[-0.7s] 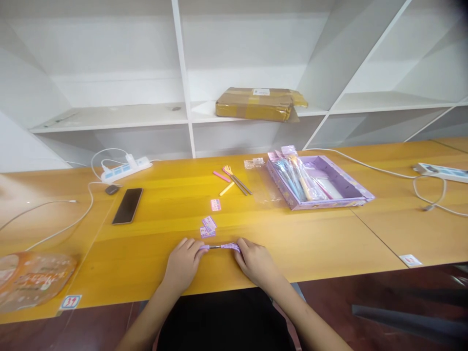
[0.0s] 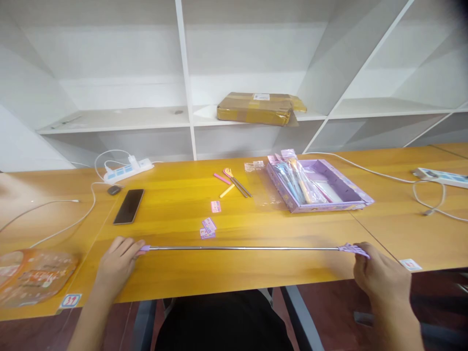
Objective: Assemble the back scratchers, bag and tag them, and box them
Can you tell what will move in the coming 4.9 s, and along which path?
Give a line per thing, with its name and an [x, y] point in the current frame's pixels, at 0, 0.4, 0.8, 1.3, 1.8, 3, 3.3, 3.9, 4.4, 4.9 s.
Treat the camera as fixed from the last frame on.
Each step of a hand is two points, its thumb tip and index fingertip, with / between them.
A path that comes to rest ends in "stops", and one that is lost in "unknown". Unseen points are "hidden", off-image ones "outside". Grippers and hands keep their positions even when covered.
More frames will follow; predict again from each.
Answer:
purple telescopic back scratcher: [247, 249] [241, 244] [235, 239] [227, 235] [216, 249] [227, 238] [239, 245] [230, 241] [220, 235] [210, 203]
left hand: [139, 248]/[144, 244] [155, 250]/[155, 246] [151, 250]/[152, 247] [195, 243]/[194, 244] [205, 250]/[203, 252] [164, 246]/[166, 247] [147, 253]/[148, 255] [148, 255]/[151, 252] [205, 243]/[205, 241] [203, 211]/[204, 219]
right hand: [356, 248]/[352, 246] [331, 244]/[328, 250] [324, 237]/[322, 239] [264, 231]/[265, 237] [242, 251]/[240, 255] [292, 234]/[289, 232] [328, 243]/[324, 241] [320, 235]/[319, 234] [248, 234]/[244, 236] [252, 189]/[260, 188]

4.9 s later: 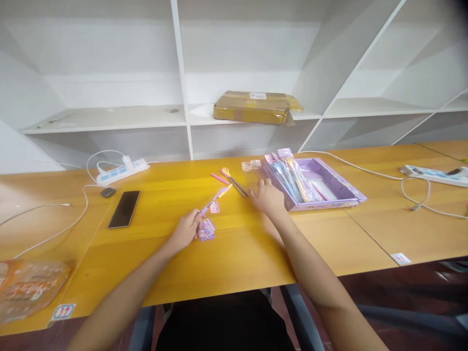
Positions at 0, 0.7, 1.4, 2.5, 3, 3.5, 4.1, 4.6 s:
purple telescopic back scratcher: [209, 205] [204, 206] [204, 206] [225, 207] [219, 216] [212, 224] [208, 222] [194, 215]
clear plastic bag: [252, 182] [252, 182] [249, 179] [196, 206] [168, 201] [169, 203] [179, 201] [171, 201]
left hand: [203, 213]/[203, 222] [202, 219]/[206, 208] [202, 219]/[208, 222] [214, 231]/[216, 235] [183, 205]/[184, 210] [181, 204]/[182, 209] [202, 219]/[203, 217] [179, 201]/[179, 205]
right hand: [251, 190]/[259, 189] [253, 196]/[258, 194] [252, 189]/[253, 183] [226, 205]/[223, 208] [223, 218]/[221, 223] [217, 224]/[217, 231] [216, 226]/[211, 214] [219, 224]/[217, 225]

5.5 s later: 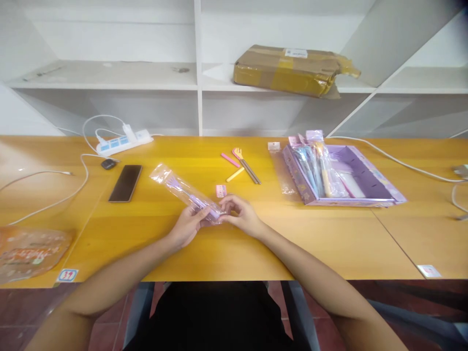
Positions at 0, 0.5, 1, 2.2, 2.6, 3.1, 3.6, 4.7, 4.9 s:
purple telescopic back scratcher: [194, 199] [194, 198] [197, 197] [205, 202] [223, 233] [211, 266] stops
clear plastic bag: [189, 196] [191, 193] [193, 191] [199, 194] [222, 226] [211, 266] [214, 272] stops
purple paper tag: [212, 212] [212, 212] [212, 212] [212, 212] [212, 212] [212, 212] [219, 214] [229, 196] [229, 196]
left hand: [210, 207]/[212, 206] [202, 199]/[203, 201] [214, 214]/[216, 215] [217, 223]/[220, 222] [223, 262]/[226, 258] [211, 209]/[209, 209] [217, 222]/[218, 215] [213, 215]/[218, 207] [214, 216]/[220, 208]
right hand: [218, 221]/[220, 206] [225, 233]/[219, 203] [221, 226]/[219, 223] [220, 217]/[224, 226] [223, 212]/[221, 214] [218, 217]/[223, 230] [221, 217]/[216, 211] [233, 195]/[230, 196] [232, 200]/[233, 191]

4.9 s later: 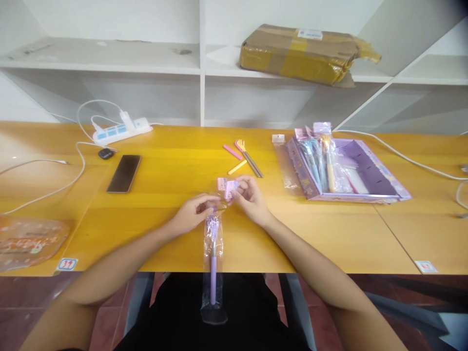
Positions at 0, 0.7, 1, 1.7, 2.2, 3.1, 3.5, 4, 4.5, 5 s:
purple telescopic back scratcher: [213, 258] [215, 259] [215, 259] [215, 258] [215, 259] [215, 260] [215, 260] [216, 262] [218, 245] [290, 157]
clear plastic bag: [214, 261] [214, 261] [214, 261] [214, 261] [214, 261] [215, 263] [215, 263] [215, 265] [218, 247] [286, 155]
purple paper tag: [231, 189] [231, 190] [224, 198] [221, 197] [218, 206] [216, 210] [216, 210] [219, 209] [209, 196] [269, 141]
left hand: [214, 209]/[220, 201] [214, 209]/[222, 198] [212, 209]/[219, 196] [210, 206]/[220, 196] [211, 208]/[222, 194] [217, 210]/[218, 208] [216, 211]/[217, 210] [218, 215]/[216, 214] [215, 212]/[214, 197] [197, 185]/[195, 184]
right hand: [234, 192]/[235, 183] [234, 194]/[234, 190] [229, 195]/[233, 194] [227, 197]/[224, 191] [227, 205]/[216, 201] [225, 209]/[220, 209] [224, 213]/[225, 211] [220, 215]/[217, 203] [223, 217]/[220, 212] [274, 163]/[274, 168]

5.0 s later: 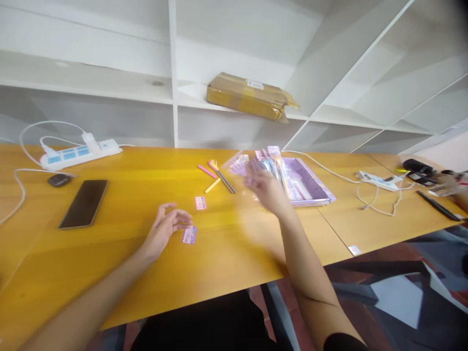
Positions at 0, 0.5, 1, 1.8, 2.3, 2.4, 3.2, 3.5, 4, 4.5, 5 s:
purple telescopic back scratcher: [256, 177] [282, 180] [286, 178] stops
clear plastic bag: [253, 175] [282, 176] stops
purple paper tag: [238, 164] [275, 151] stops
yellow handle grip: [213, 185] [213, 185] [213, 185] [215, 182] [192, 223] [190, 223] [193, 234] [194, 237] [186, 226] [182, 227] [180, 230]
metal rod with yellow claw: [222, 176] [222, 176] [222, 176] [233, 176] [257, 187] [253, 197] [236, 215] [234, 217] [221, 202] [215, 209] [208, 215]
left hand: [179, 210]/[175, 209] [182, 214]/[181, 214] [185, 219]/[184, 219] [211, 184]/[213, 186] [186, 225]/[189, 226] [186, 225]/[189, 225] [191, 234]/[198, 236] [194, 237]/[197, 245] [185, 225]/[189, 232] [185, 229]/[187, 224] [185, 230]/[187, 228]
right hand: [245, 183]/[245, 187] [285, 180]/[286, 180] [291, 174]/[287, 171] [237, 189]/[237, 189] [231, 193]/[232, 193] [231, 197]/[227, 203] [219, 212]/[210, 222] [216, 216]/[205, 226] [242, 189]/[232, 189] [230, 195]/[227, 199] [217, 206]/[217, 210]

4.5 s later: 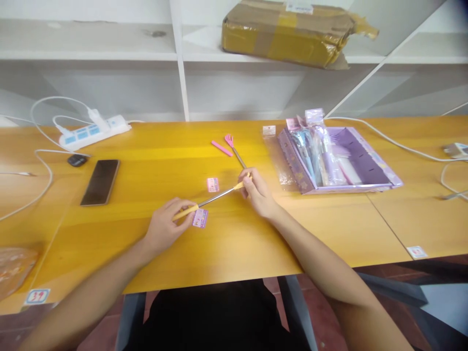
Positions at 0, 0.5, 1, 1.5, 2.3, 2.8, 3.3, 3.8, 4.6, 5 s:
yellow handle grip: [186, 212] [185, 214] [186, 216] [191, 227] [96, 236] [132, 231] [151, 236] [201, 255] [191, 249] [155, 251]
metal rod with yellow claw: [224, 193] [216, 200] [212, 204] [217, 225] [235, 223] [251, 232] [249, 227] [229, 248] [218, 251] [239, 234]
left hand: [192, 212]/[194, 207] [192, 214]/[194, 211] [198, 217]/[196, 214] [199, 229]/[200, 224] [112, 211]/[116, 216] [139, 232]/[135, 225] [145, 237]/[149, 231] [198, 253]/[204, 242] [192, 243]/[196, 241] [117, 235]/[114, 242]
right hand: [245, 177]/[241, 181] [228, 188]/[229, 192] [218, 202]/[218, 194] [234, 217]/[226, 213] [344, 211]/[324, 198] [334, 225]/[327, 213] [316, 215]/[311, 209] [260, 231]/[246, 223] [239, 240]/[229, 237] [344, 219]/[325, 209]

